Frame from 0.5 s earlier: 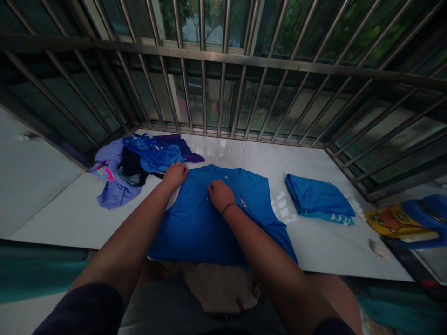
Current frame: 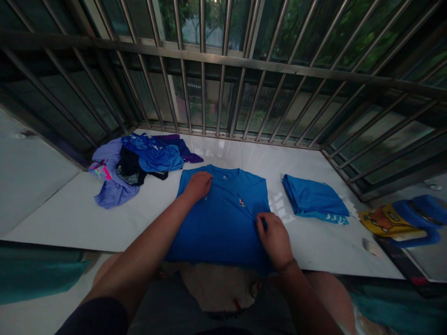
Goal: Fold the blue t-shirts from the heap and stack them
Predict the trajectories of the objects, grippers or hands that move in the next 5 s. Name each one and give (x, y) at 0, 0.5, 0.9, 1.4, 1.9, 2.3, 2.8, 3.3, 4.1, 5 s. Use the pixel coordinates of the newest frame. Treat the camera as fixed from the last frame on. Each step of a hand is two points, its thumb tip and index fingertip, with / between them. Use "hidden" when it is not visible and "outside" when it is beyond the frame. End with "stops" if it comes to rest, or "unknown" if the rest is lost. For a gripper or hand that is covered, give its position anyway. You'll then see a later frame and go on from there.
blue sleeveless t-shirt: (223, 214) (219, 216) (219, 215) (220, 215) (218, 215) (219, 215) (219, 214) (221, 217) (223, 215) (222, 224)
left hand: (209, 180)/(213, 179) (247, 194)/(244, 191) (241, 188)/(242, 189) (236, 192)/(243, 189) (246, 194)/(246, 191) (244, 194)/(246, 192) (244, 194)/(246, 193) (237, 187)/(239, 185) (205, 166)/(205, 165) (186, 193)/(191, 194)
right hand: (259, 217)/(256, 217) (277, 225)/(275, 215) (282, 226)/(279, 225) (265, 222)/(262, 219) (269, 225)/(265, 214) (278, 221)/(274, 218) (277, 221)/(271, 219) (273, 201)/(266, 197) (242, 169)/(243, 168) (260, 197)/(255, 196)

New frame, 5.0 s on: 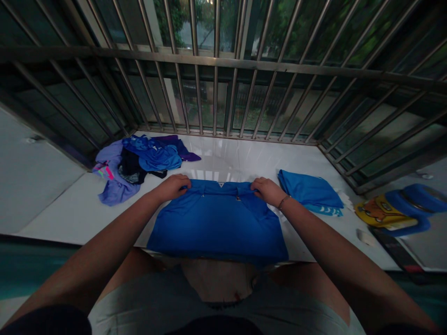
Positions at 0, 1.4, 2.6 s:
left hand: (184, 190)/(189, 191) (183, 171)/(183, 170) (166, 218)/(172, 210)
right hand: (255, 192)/(251, 191) (267, 170)/(266, 170) (280, 226)/(270, 219)

